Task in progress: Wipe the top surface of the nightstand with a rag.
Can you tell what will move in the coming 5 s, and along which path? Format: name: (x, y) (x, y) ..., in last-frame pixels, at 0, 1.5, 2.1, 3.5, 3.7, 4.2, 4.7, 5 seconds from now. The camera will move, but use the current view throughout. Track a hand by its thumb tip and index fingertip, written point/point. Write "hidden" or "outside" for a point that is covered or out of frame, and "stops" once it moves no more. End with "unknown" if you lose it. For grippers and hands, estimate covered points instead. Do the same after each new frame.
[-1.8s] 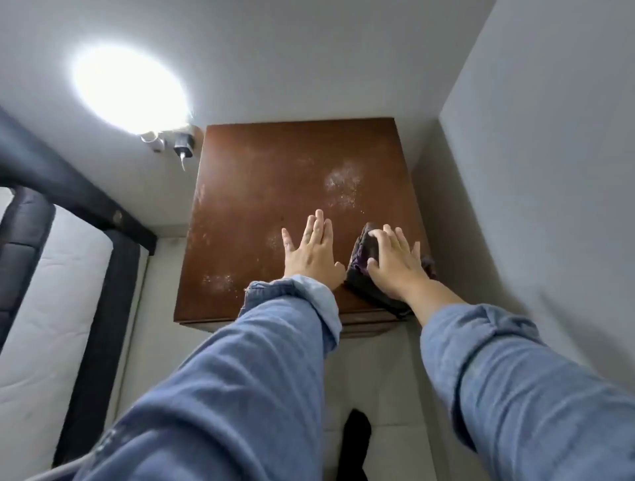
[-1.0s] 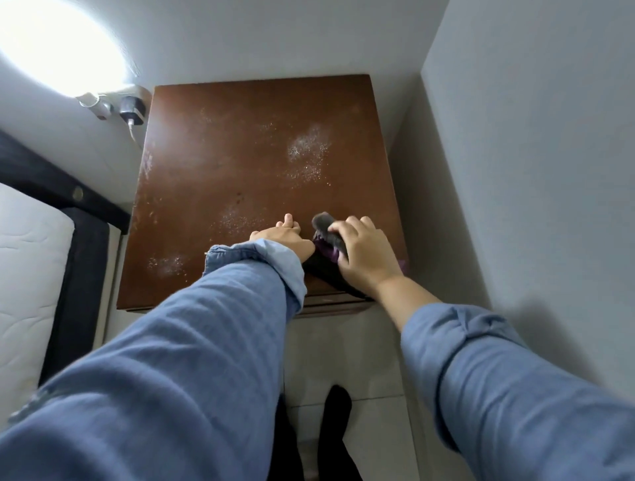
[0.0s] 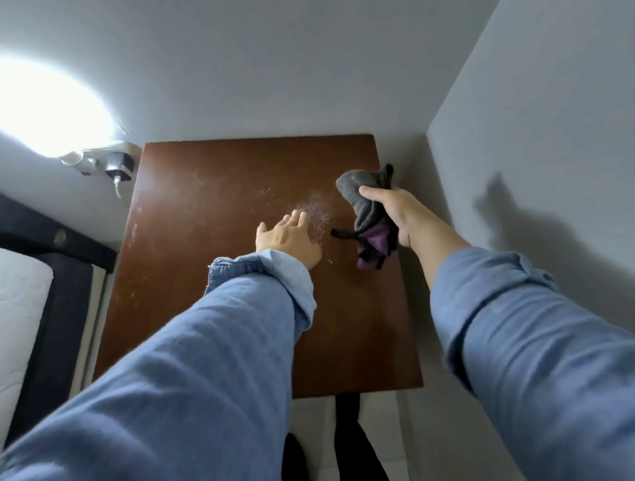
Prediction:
gray and purple rag: (370, 216) (364, 289) (370, 347) (338, 147) (325, 146) (316, 210) (315, 256) (314, 253)
left hand: (312, 241)/(304, 206) (317, 238)/(308, 205) (304, 333)/(297, 296) (277, 267)/(266, 201) (278, 267)/(266, 200) (275, 264)/(266, 199) (277, 261)/(268, 209) (261, 302)/(266, 264)
right hand: (356, 188)/(357, 195) (369, 296)/(349, 284) (362, 350)/(349, 342) (333, 140)/(338, 120) (323, 150)/(330, 141) (324, 211)/(310, 191) (326, 259)/(305, 237) (327, 259)/(309, 237)

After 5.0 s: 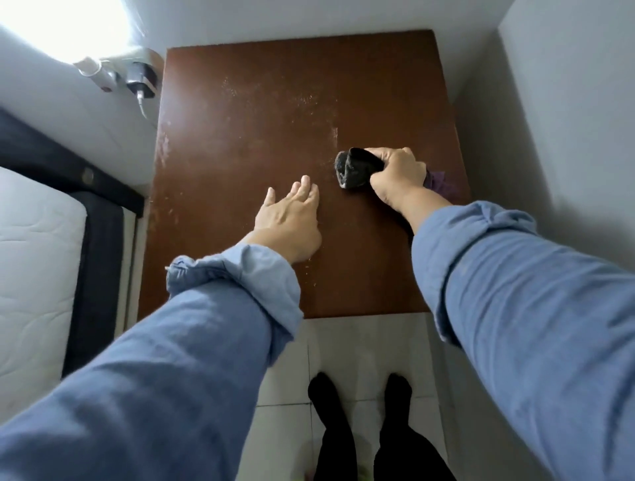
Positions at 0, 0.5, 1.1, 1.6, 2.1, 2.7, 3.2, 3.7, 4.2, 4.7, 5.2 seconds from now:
gray and purple rag: (365, 168) (362, 227) (395, 297) (376, 134) (328, 43) (322, 190) (319, 194) (335, 269) (377, 299) (326, 171) (286, 70)
left hand: (308, 219)/(312, 179) (305, 236)/(302, 201) (312, 229)/(303, 204) (280, 166)/(274, 132) (269, 152)/(269, 124) (265, 153)/(267, 127) (257, 236)/(254, 200) (246, 284)/(243, 243) (253, 280)/(246, 245) (244, 211)/(238, 197) (237, 151)/(223, 125)
right hand: (381, 173)/(359, 149) (375, 229)/(351, 205) (377, 294)/(366, 285) (363, 122)/(370, 104) (332, 42)/(336, 29) (332, 198)/(311, 175) (332, 205)/(315, 179) (344, 283)/(328, 254) (367, 302)/(357, 280) (328, 133)/(319, 147) (282, 64)/(290, 43)

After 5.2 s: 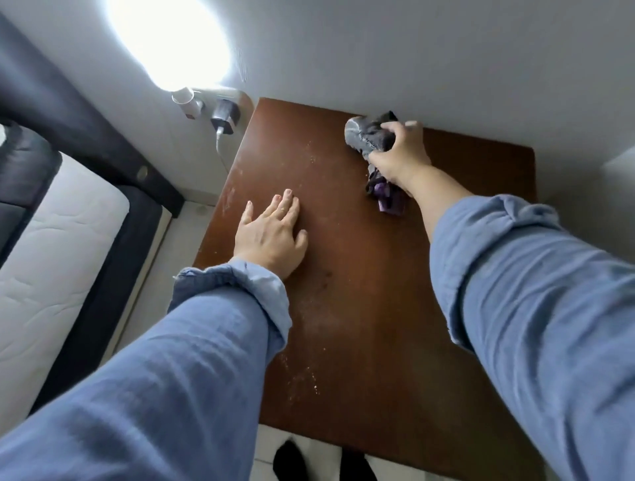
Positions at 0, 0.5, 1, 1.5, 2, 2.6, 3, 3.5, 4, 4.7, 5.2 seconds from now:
gray and purple rag: (374, 154) (365, 141) (325, 249) (324, 259) (275, 411) (330, 436) (332, 309) (344, 139) (282, 186) (278, 210) (223, 355)
left hand: (303, 225)/(296, 192) (299, 229)/(296, 189) (296, 223)/(296, 191) (220, 370)/(227, 312) (221, 355)/(225, 310) (220, 358)/(227, 315) (245, 293)/(249, 254) (267, 248)/(252, 210) (258, 244)/(251, 210) (194, 348)/(201, 299) (182, 333)/(199, 300)
right hand: (373, 149)/(385, 128) (368, 132)/(363, 109) (332, 258)/(315, 232) (328, 260)/(322, 236) (287, 425)/(271, 397) (324, 399)/(284, 402) (338, 308)/(319, 275) (337, 154)/(355, 114) (295, 206)/(275, 182) (296, 232)/(273, 204) (238, 398)/(211, 361)

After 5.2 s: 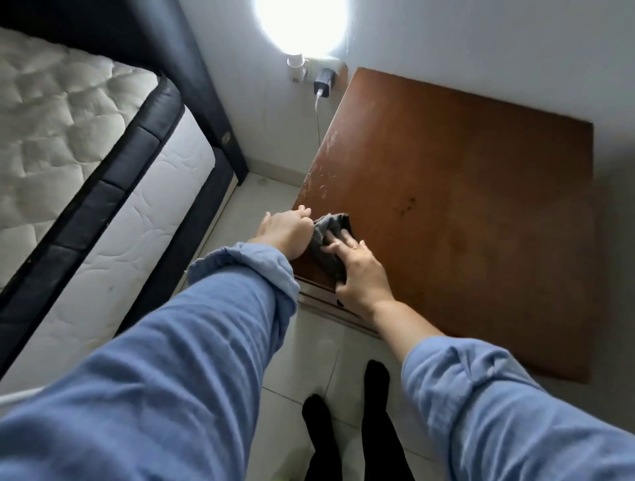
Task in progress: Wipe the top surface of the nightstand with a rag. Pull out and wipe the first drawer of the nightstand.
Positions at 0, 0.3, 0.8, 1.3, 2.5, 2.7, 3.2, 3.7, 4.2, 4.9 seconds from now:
gray and purple rag: (331, 243) (313, 291) (394, 188) (397, 76) (338, 128) (334, 135) (304, 190) (297, 205) (281, 284) (500, 424)
left hand: (302, 222)/(307, 208) (303, 219)/(299, 210) (319, 206)/(317, 199) (337, 157)/(309, 134) (328, 195)/(295, 161) (309, 219)/(277, 184) (310, 240)/(278, 196) (274, 260)/(251, 217) (285, 299)/(278, 266) (298, 303)/(269, 262)
right hand: (340, 277)/(320, 247) (320, 303)/(296, 281) (406, 188)/(383, 156) (399, 88)/(401, 53) (347, 132)/(336, 121) (346, 142)/(334, 125) (312, 200)/(305, 185) (306, 213)/(298, 199) (284, 291)/(281, 274) (509, 395)/(538, 381)

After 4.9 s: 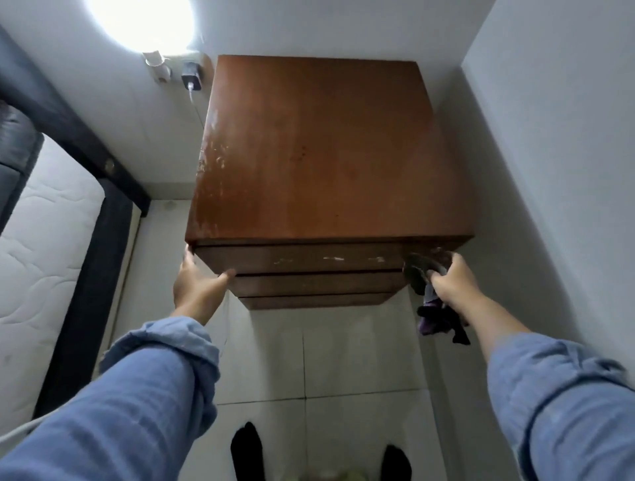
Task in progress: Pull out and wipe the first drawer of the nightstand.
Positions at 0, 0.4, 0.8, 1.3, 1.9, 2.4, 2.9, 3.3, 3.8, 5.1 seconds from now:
gray and purple rag: (433, 296) (444, 287) (453, 320) (471, 283) (291, 279) (232, 280) (206, 290) (384, 306) (425, 280) (379, 282)
brown wooden drawer with keyhole: (322, 258) (328, 258) (337, 285) (336, 287) (340, 289) (314, 292) (318, 292) (324, 295) (324, 279) (326, 246)
left hand: (234, 269)/(191, 243) (231, 270)/(195, 242) (227, 307)/(183, 274) (235, 313)/(214, 268) (228, 307)/(210, 267) (159, 292)/(192, 276) (159, 293)/(190, 275) (294, 341)/(300, 298) (332, 321)/(349, 280) (355, 297)/(358, 258)
right hand: (429, 268)/(446, 252) (448, 262)/(462, 242) (455, 289)/(468, 269) (485, 257)/(478, 243) (299, 289)/(289, 261) (237, 289)/(227, 263) (211, 290)/(199, 275) (395, 314)/(391, 293) (427, 285)/(434, 270) (382, 288)/(382, 272)

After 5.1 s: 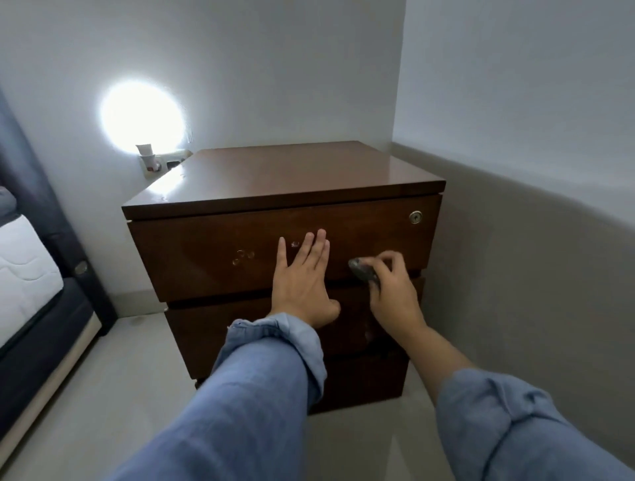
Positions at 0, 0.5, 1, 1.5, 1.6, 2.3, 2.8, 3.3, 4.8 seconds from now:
gray and purple rag: (365, 274) (329, 251) (312, 263) (282, 284) (278, 300) (241, 308) (229, 264) (196, 270) (414, 322)
left hand: (338, 293)/(329, 233) (260, 294)/(253, 233) (236, 298)/(217, 241) (229, 304)/(207, 245) (225, 304)/(206, 246) (205, 309)/(182, 261) (179, 315)/(152, 289) (176, 328)/(157, 302) (193, 298)/(171, 306)
right hand: (372, 281)/(365, 259) (333, 243)/(329, 226) (315, 256)/(310, 234) (285, 279)/(275, 263) (282, 291)/(271, 279) (242, 300)/(233, 288) (227, 256)/(219, 233) (190, 260)/(180, 239) (404, 265)/(417, 271)

